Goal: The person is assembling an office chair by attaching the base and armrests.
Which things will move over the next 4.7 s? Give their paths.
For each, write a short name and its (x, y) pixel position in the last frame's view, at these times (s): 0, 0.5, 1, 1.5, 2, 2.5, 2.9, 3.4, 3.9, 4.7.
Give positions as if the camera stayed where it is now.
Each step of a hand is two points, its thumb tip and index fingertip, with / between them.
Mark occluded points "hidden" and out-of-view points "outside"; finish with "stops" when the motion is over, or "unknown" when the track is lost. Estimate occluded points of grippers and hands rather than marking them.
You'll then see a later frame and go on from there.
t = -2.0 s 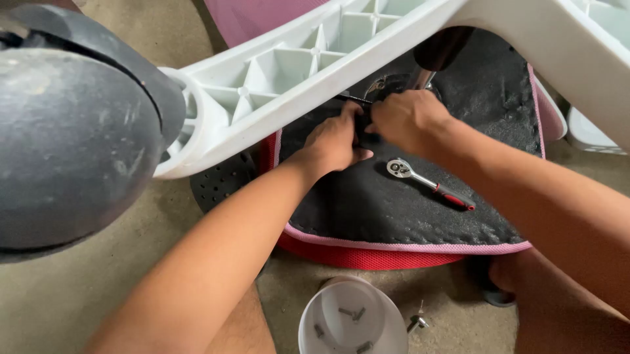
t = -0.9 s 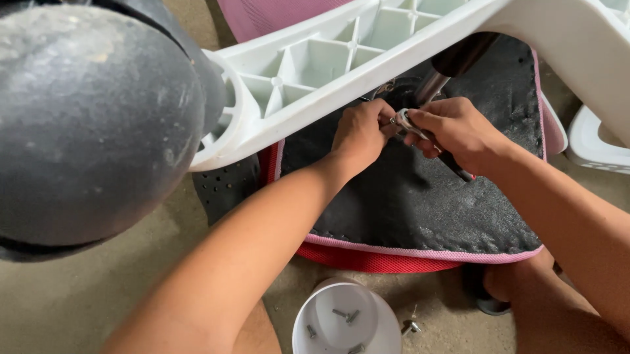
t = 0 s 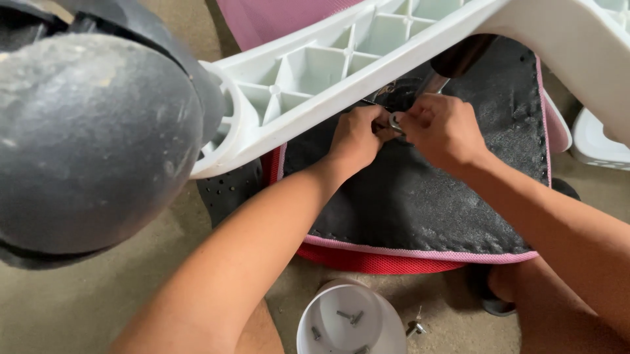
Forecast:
ratchet wrench with red handle: (402, 124) (404, 123) (420, 135) (408, 148) (420, 141) (424, 133) (408, 162) (430, 124) (422, 145) (429, 113)
left hand: (398, 132)/(390, 124) (397, 129)/(390, 120) (399, 121)/(392, 117) (399, 119)/(396, 114) (400, 112)/(396, 121) (395, 116)/(382, 127) (409, 119)/(393, 122) (404, 122)/(390, 134) (401, 115)/(393, 120) (405, 141)/(408, 116)
right hand: (400, 119)/(413, 126) (397, 119)/(405, 116) (426, 145)/(434, 145) (411, 170)/(418, 156) (420, 150)/(432, 156) (427, 142)/(451, 138) (398, 192)/(414, 181) (438, 129)/(457, 126) (426, 157)/(455, 161) (449, 105)/(452, 101)

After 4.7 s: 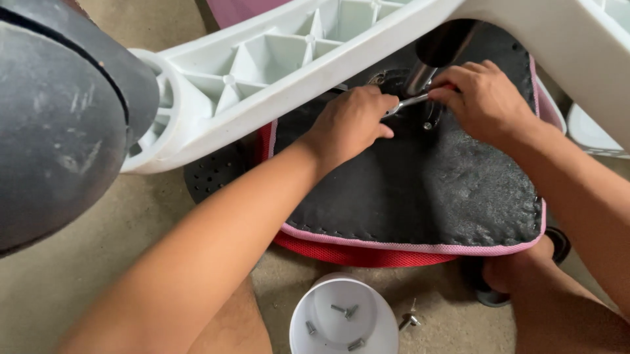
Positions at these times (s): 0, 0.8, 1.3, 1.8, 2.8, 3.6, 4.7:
ratchet wrench with red handle: (414, 100) (405, 143) (420, 114) (406, 142) (407, 147) (417, 127) (409, 140)
left hand: (392, 130)/(393, 104) (381, 123)/(390, 118) (395, 126)/(383, 113) (375, 121)/(381, 124) (369, 130)/(375, 128) (379, 135)/(384, 128) (379, 136)/(379, 129)
right hand: (434, 93)/(438, 89) (412, 165)/(426, 162) (435, 122)/(451, 117) (410, 177)/(431, 157) (425, 172)/(438, 172) (438, 143)/(457, 143) (431, 163)/(447, 169)

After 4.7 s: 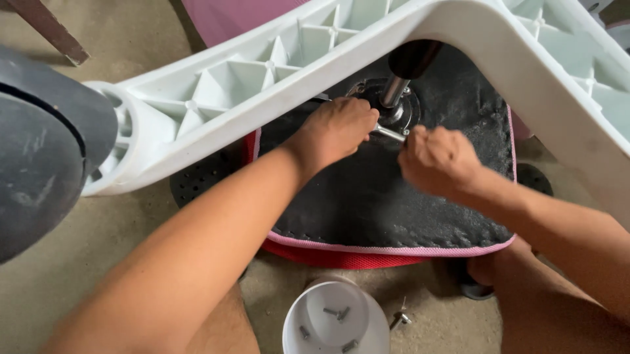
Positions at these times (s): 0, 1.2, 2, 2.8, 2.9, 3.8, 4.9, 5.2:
ratchet wrench with red handle: (395, 136) (442, 79) hidden hidden hidden (420, 107) (437, 113) (444, 92)
left hand: (364, 133)/(364, 126) (352, 168)/(357, 143) (353, 167)/(355, 142) (355, 165)/(357, 143) (353, 165)/(356, 144) (365, 130)/(368, 125) (341, 121)/(348, 121) (313, 152)/(320, 150)
right hand: (418, 156)/(433, 161) (437, 96)/(445, 94) (411, 101)/(409, 83) (411, 97)/(411, 84) (412, 96)/(411, 84) (413, 118)/(411, 95) (456, 119)/(465, 117) (455, 106)/(463, 102)

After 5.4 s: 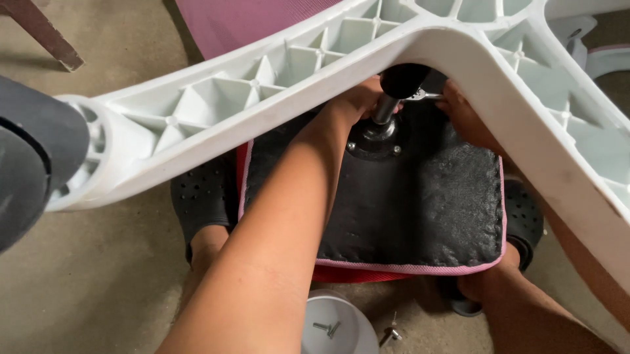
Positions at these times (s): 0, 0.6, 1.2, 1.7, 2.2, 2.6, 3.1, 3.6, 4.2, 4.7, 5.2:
ratchet wrench with red handle: (431, 96) (432, 96) (419, 100) (411, 131) (410, 122) (410, 115) (408, 123) (411, 122) (411, 123) (409, 130) (408, 132)
white five-legged chair base with casters: (468, 10) (468, 10) (454, 10) (425, 6) outside outside outside outside outside outside outside
left hand: (300, 155)/(306, 153) (383, 67)/(388, 63) (382, 67)/(379, 56) (369, 77)/(357, 62) (430, 91)/(409, 72) (393, 117)/(379, 98) (385, 123)/(373, 101) (386, 118)/(380, 105) (390, 123)/(383, 103) (388, 125)/(385, 109) (391, 124)/(386, 104)
right hand: (442, 111)/(455, 105) (427, 118)/(443, 115) (417, 106)/(435, 107) (409, 140)/(429, 112) (417, 132)/(430, 124) (423, 128)/(431, 129) (413, 133)/(425, 129) (422, 139)/(432, 137) (423, 143)/(441, 119) (414, 155)/(434, 150) (411, 155)/(430, 151)

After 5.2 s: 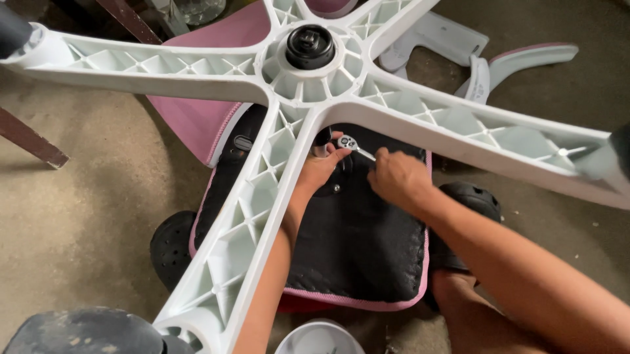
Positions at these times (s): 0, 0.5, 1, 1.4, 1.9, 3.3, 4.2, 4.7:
ratchet wrench with red handle: (365, 154) (366, 140) (364, 150) (348, 142) (341, 159) (349, 155) (353, 154) (355, 158)
white five-legged chair base with casters: (311, 61) (297, 60) (299, 65) (288, 77) stops
left hand: (349, 151)/(341, 135) (344, 144)/(339, 135) (341, 148)/(340, 137) (339, 153)/(337, 140) (326, 191)/(323, 177) (325, 193)/(317, 171) (316, 230)/(311, 217) (324, 183)/(321, 175)
right hand: (372, 172)/(387, 165) (377, 145)/(390, 143) (364, 162)/(384, 160) (343, 152)/(345, 131) (338, 170)/(338, 154) (344, 190)/(322, 184) (347, 182)/(330, 178) (339, 186)/(328, 180)

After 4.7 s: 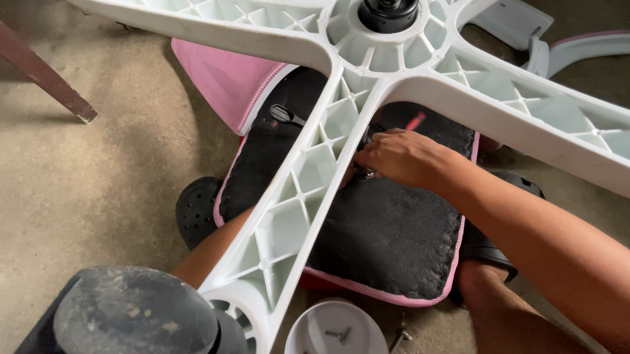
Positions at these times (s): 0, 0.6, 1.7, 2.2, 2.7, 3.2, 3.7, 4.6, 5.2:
ratchet wrench with red handle: (394, 144) (396, 197) (399, 184) (383, 196) (385, 160) (377, 202) (384, 141) (384, 149) hidden
left hand: (354, 166)/(352, 157) (373, 167)/(372, 162) (374, 195)/(369, 172) (378, 189)/(359, 168) (380, 196)/(358, 163) (356, 178)/(357, 177) (387, 165)/(364, 155) (355, 174)/(347, 172) (373, 170)/(373, 171)
right hand: (372, 170)/(362, 163) (370, 197)/(377, 177) (411, 200)/(413, 197) (401, 225)/(397, 197) (405, 154)/(395, 136) (389, 227)/(396, 212) (399, 138)/(389, 125) (393, 146)/(386, 136) (393, 176)/(402, 168)

